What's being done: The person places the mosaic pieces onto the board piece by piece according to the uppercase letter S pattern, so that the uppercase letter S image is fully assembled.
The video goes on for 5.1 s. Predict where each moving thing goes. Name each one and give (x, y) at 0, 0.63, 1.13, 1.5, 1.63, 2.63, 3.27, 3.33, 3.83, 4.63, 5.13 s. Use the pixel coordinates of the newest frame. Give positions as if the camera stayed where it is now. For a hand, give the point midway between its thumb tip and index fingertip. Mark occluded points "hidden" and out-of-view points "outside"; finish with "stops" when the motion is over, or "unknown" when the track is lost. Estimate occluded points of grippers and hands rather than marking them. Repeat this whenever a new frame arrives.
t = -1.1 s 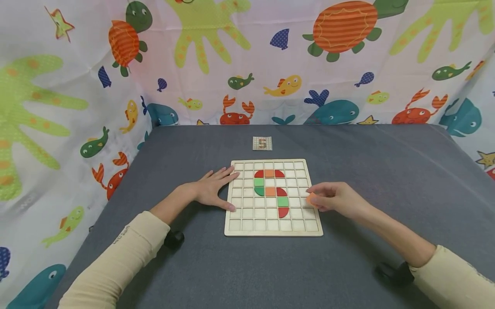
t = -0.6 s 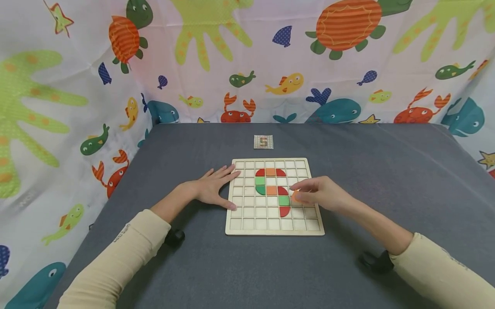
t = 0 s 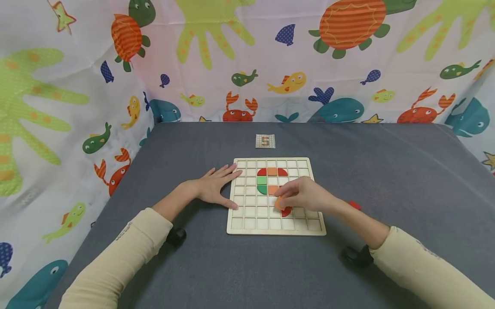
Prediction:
right hand: (279, 199) (273, 206) (275, 207) (274, 206) (274, 202) (303, 172) (337, 178) (340, 179) (348, 189) (348, 208) (347, 210)

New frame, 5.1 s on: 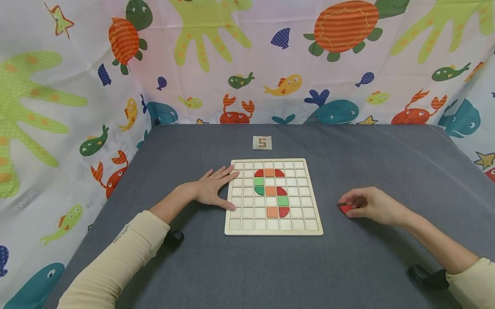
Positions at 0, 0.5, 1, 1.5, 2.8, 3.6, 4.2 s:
red quarter-circle tile: (346, 209) (344, 200) (324, 193) (298, 190) (260, 202) (260, 209) (260, 212)
right hand: (343, 209) (338, 201) (319, 194) (295, 191) (258, 202) (257, 208) (258, 208)

